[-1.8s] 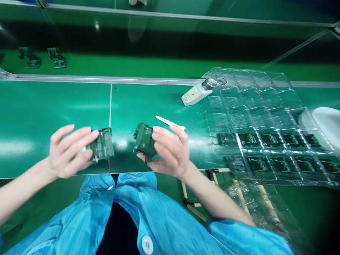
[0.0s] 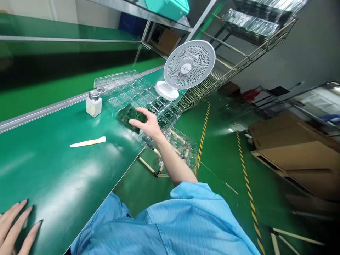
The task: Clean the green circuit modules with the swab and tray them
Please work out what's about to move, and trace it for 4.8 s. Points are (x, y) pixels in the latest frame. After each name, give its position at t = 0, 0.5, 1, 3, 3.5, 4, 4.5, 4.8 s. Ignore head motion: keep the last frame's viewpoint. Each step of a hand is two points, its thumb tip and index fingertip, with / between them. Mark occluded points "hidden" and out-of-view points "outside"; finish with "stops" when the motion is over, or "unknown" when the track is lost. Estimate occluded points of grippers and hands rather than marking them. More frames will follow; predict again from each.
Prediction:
green circuit module: (125, 115) (128, 107) stops
green circuit module: (136, 120) (145, 95) hidden (135, 102) stops
green circuit module: hidden hidden hidden hidden (16, 228) (25, 218) (20, 226) (24, 229)
green circuit module: hidden hidden hidden hidden (55, 198) (63, 201) (51, 205) (52, 208)
right hand: (129, 119)/(131, 109) (134, 94)/(143, 86) (133, 93)/(137, 91) unknown

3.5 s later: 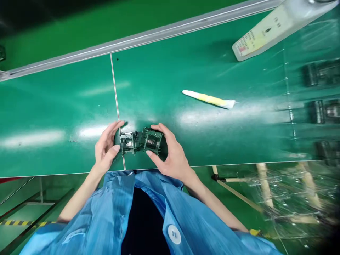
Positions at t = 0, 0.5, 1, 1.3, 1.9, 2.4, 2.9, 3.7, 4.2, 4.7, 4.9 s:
green circuit module: (128, 142) (133, 140) (127, 141) (129, 145) (130, 143) (156, 152) (151, 157) (128, 143) (120, 149) (128, 153) (132, 155)
green circuit module: (152, 141) (155, 147) (146, 143) (147, 146) (151, 144) (166, 152) (161, 157) (146, 144) (136, 153) (149, 151) (152, 153)
left hand: (120, 144)/(118, 122) (128, 132)/(135, 131) (127, 154)/(121, 128) (128, 156)/(123, 132) (130, 159)/(119, 128) (162, 147)/(169, 135) (162, 155)/(165, 142) (129, 154)/(122, 129) (126, 164)/(119, 135) (125, 168)/(120, 139) (125, 169)/(125, 142)
right hand: (149, 150)/(156, 121) (149, 152)/(151, 128) (148, 152)/(147, 126) (147, 155)/(145, 130) (148, 153)/(150, 130) (154, 161)/(160, 135) (154, 163)/(154, 139) (141, 152)/(144, 128) (140, 164)/(134, 141) (139, 165)/(150, 138) (142, 167)/(155, 140)

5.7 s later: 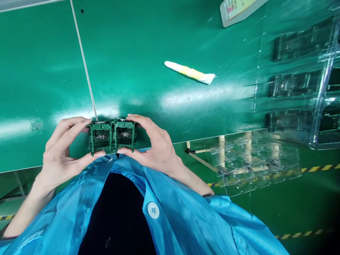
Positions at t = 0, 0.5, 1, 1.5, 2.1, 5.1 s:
green circuit module: (101, 137) (101, 140) (73, 118) (60, 114) (100, 120) hidden
green circuit module: (125, 135) (125, 136) (136, 118) (143, 92) (125, 116) hidden
left hand: (104, 151)/(90, 119) (102, 153)/(94, 125) (65, 127)/(70, 140) (49, 123)/(40, 106) (101, 129)/(88, 110) unknown
right hand: (118, 148)/(125, 119) (117, 153)/(125, 117) (135, 135)/(124, 141) (151, 101)/(148, 77) (120, 127)/(121, 97) (199, 152)/(203, 134)

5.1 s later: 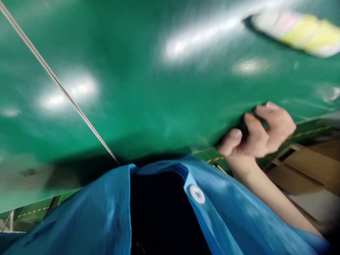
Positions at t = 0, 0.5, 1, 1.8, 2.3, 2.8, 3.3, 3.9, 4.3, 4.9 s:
green circuit module: hidden hidden (89, 160) (96, 146) (94, 146) (91, 176) (90, 176) (106, 186) (97, 177) (98, 170)
green circuit module: hidden hidden (131, 134) (132, 131) (123, 133) (120, 211) (124, 195) (133, 158) (129, 156) (130, 159)
right hand: (228, 139)/(246, 121) (152, 133)/(164, 108) (131, 149)/(142, 126) (132, 143)/(135, 115) (129, 144)/(120, 117) (125, 226)/(108, 220) (128, 207)/(112, 200) (134, 179)/(123, 140) (136, 167)/(120, 144) (135, 171)/(121, 150)

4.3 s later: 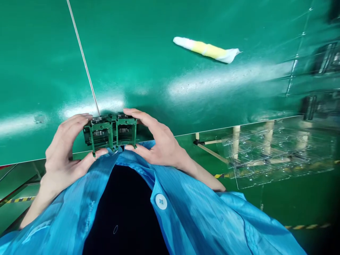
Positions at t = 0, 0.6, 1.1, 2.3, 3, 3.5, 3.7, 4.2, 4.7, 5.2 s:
green circuit module: (100, 134) (101, 133) (102, 128) (106, 136) (107, 136) (106, 136) (105, 136) (105, 134) (106, 133) (94, 135)
green circuit module: (125, 130) (126, 132) (123, 125) (129, 124) (129, 124) (129, 124) (129, 124) (129, 126) (127, 129) (120, 133)
white and yellow swab: (207, 50) (207, 50) (207, 50) (133, 143) (129, 143) (163, 145) (176, 93) (188, 83) stops
left hand: (105, 150)/(86, 118) (106, 151)/(85, 120) (109, 145)/(90, 117) (113, 150)/(98, 125) (114, 150)/(99, 126) (112, 149)/(98, 125) (109, 146)/(97, 125) (112, 146)/(96, 121) (110, 146)/(97, 120) (99, 148)/(74, 146)
right hand: (129, 142)/(122, 112) (128, 144)/(121, 113) (127, 138)/(119, 110) (143, 145)/(134, 143) (137, 145)/(130, 143) (176, 141)/(164, 138) (196, 108)/(192, 93) (132, 137)/(130, 105) (133, 139)/(126, 113) (134, 145)/(118, 137)

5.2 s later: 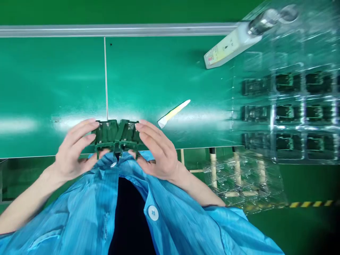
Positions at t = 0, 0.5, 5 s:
green circuit module: (107, 136) (92, 121) hidden
green circuit module: (129, 136) (146, 130) hidden
left hand: (105, 149)/(98, 138) (82, 133)/(62, 125) (95, 95)/(86, 82)
right hand: (136, 148)/(133, 135) (150, 144)/(146, 155) unknown

